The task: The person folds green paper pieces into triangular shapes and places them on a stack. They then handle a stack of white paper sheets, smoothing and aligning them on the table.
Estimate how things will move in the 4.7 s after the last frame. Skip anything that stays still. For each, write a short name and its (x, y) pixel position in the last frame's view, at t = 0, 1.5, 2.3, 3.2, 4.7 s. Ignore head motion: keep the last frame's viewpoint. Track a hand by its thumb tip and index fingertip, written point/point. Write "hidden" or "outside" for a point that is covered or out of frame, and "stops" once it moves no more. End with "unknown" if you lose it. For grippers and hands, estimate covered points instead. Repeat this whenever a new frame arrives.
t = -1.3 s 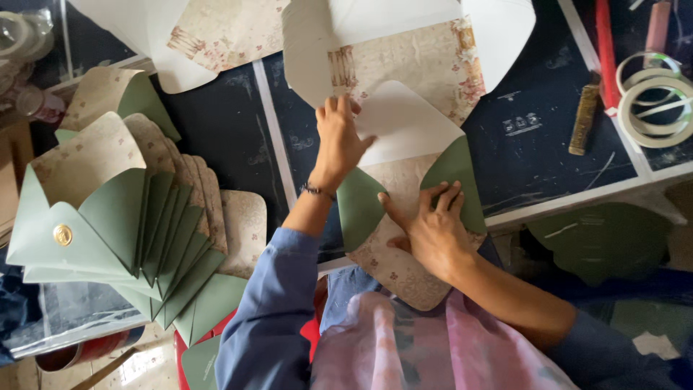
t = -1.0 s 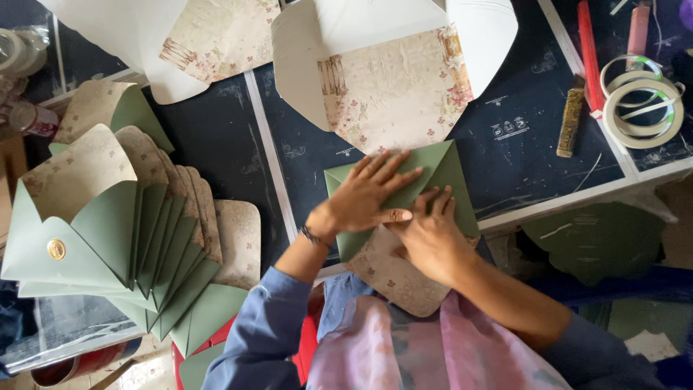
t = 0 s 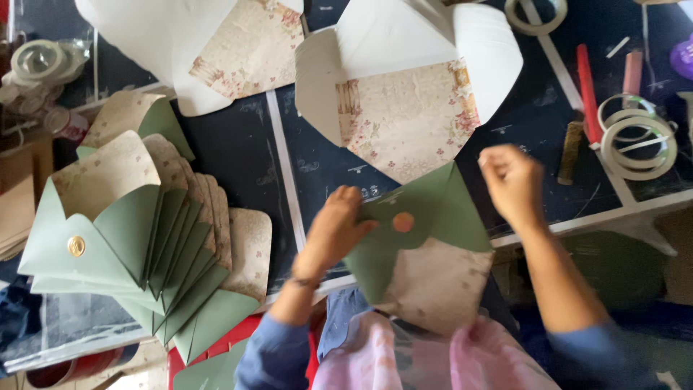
green envelope with floral lining: (420, 247) (106, 219) stops
green envelope with floral lining: (407, 106) (411, 204) (412, 211) stops
left hand: (372, 233)/(360, 213) (361, 189)/(340, 170) (359, 194)/(340, 177) (369, 234)/(351, 198) (381, 172)/(363, 139)
right hand: (481, 165)/(481, 160) (503, 195)/(514, 191) (464, 174)/(467, 165) (449, 224)/(455, 189) (392, 276)/(377, 230)

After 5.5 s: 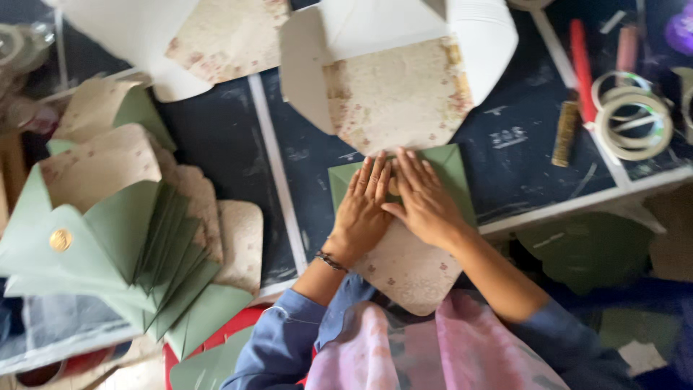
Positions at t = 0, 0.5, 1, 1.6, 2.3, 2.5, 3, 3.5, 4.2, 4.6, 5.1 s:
green envelope with floral lining: (403, 217) (411, 230) (19, 205) (76, 209) (122, 233) (144, 248) (204, 257) (197, 210) (296, 217) (336, 172) (345, 190)
stack of green envelopes: (132, 238) (132, 238) (132, 238) (132, 238) (151, 249) (164, 254) (222, 249) (199, 170) (295, 199) (331, 161) (342, 179)
green envelope with floral lining: (110, 112) (110, 112) (110, 112) (110, 112) (110, 112) (110, 112) (110, 112) (110, 112) (110, 112) (103, 135) (54, 161)
left hand: (395, 214)/(392, 172) (384, 203)/(370, 178) (22, 249)/outside (56, 221)/(2, 229) (100, 252)/(57, 233) (119, 264)/(82, 237) (185, 284)/(148, 254) (185, 258)/(94, 207) (167, 189)/(157, 169) (108, 174)/(35, 190) (56, 220)/(24, 197)
right hand: (386, 213)/(393, 166) (502, 177)/(487, 161) (492, 171)/(492, 159) (486, 176)/(488, 160) (361, 251)/(357, 250) (284, 313)/(279, 305) (258, 297)/(275, 261) (313, 222)/(317, 138) (339, 210)/(346, 174) (370, 202)/(379, 180) (392, 203)/(394, 187)

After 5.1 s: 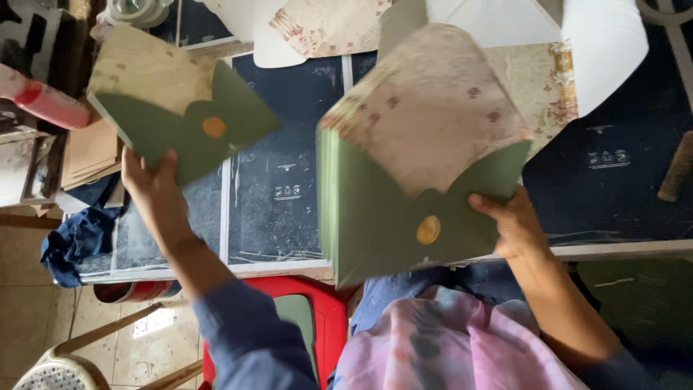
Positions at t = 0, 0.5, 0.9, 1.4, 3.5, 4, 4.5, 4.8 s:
stack of green envelopes: (420, 173) (399, 169) (406, 191) (413, 201) hidden hidden hidden hidden
stack of white unfolded envelope sheets: (531, 60) (531, 60) (531, 60) (531, 60) (531, 60) (531, 60) (489, 71) (497, 65)
left hand: (177, 160)/(158, 135) (275, 272)/(295, 191) (366, 257)/(355, 232) (374, 239)/(364, 231) (436, 202)/(436, 188) (381, 144)/(374, 127) (395, 69)/(389, 60) (439, 18)/outside
right hand: (473, 205)/(475, 190) (453, 221)/(480, 185) (437, 251)/(454, 224) (447, 238)/(462, 211) unknown

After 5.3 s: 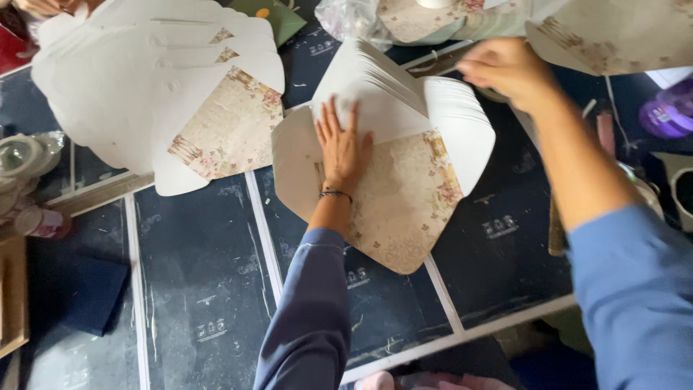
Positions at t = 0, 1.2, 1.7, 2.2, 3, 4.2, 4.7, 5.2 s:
stack of white unfolded envelope sheets: (384, 154) (393, 186) (395, 193) (394, 206) (389, 186) (392, 197) (392, 201) (392, 206)
long red tool: (545, 130) (545, 130) (545, 130) (545, 130) (566, 164) (400, 121) (397, 158) (424, 201)
left hand: (374, 137)/(359, 100) (393, 184)/(381, 149) (395, 197)/(382, 162) (395, 208)/(381, 173) (409, 199)/(389, 159) (416, 219)/(385, 169) (417, 230)/(385, 179) (420, 243)/(385, 188)
right hand: (451, 68)/(457, 64) (377, 108)/(413, 94) (380, 118)/(411, 102) (390, 113)/(403, 105) (543, 114)/(569, 106) (412, 139)/(403, 118) (416, 182)/(404, 157) (442, 235)/(432, 208)

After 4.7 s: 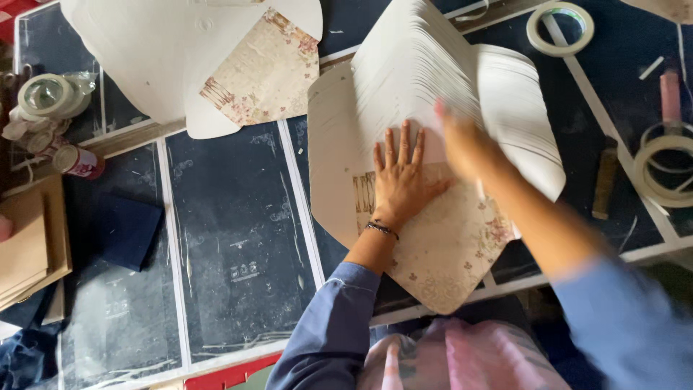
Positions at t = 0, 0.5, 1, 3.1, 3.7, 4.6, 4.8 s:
stack of white unfolded envelope sheets: (428, 163) (428, 168) (430, 176) (436, 192) (438, 203) stops
long red tool: (444, 113) (468, 160) (451, 171) (376, 212) (405, 204) (486, 263) (483, 204)
left hand: (454, 191)/(424, 138) (456, 204)/(424, 147) (457, 211)/(425, 155) (405, 224)/(390, 196) (459, 250)/(440, 206) (464, 265)/(439, 211) (463, 264)/(440, 210)
right hand: (459, 141)/(446, 116) (481, 197)/(472, 170) (464, 203)/(452, 173) (389, 211)/(392, 186) (421, 207)/(423, 196) (493, 290)/(483, 251) (486, 210)/(476, 182)

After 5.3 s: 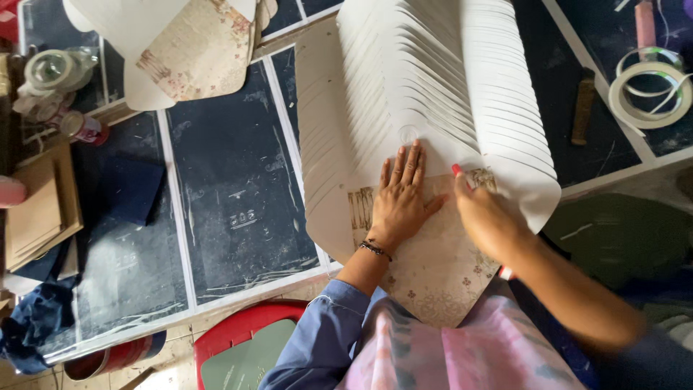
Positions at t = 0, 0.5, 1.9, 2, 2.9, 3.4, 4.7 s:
stack of white unfolded envelope sheets: (420, 154) (422, 158) (418, 142) (419, 132) (414, 114) (415, 114) (416, 127)
long red tool: (458, 174) (459, 178) (520, 1) outside (442, 92) (440, 60) (464, 132)
left hand: (449, 209)/(424, 159) (446, 213)/(424, 164) (430, 133)/(404, 94) (429, 118)/(402, 78) (430, 106)/(399, 66) (433, 114)/(398, 70) (427, 125)/(399, 85)
right hand: (469, 212)/(461, 177) (468, 206)/(459, 175) (487, 49)/(493, 29) (483, 28)/(491, 8) (447, 111)/(445, 92) (449, 94)/(443, 78) (498, 117)/(499, 94)

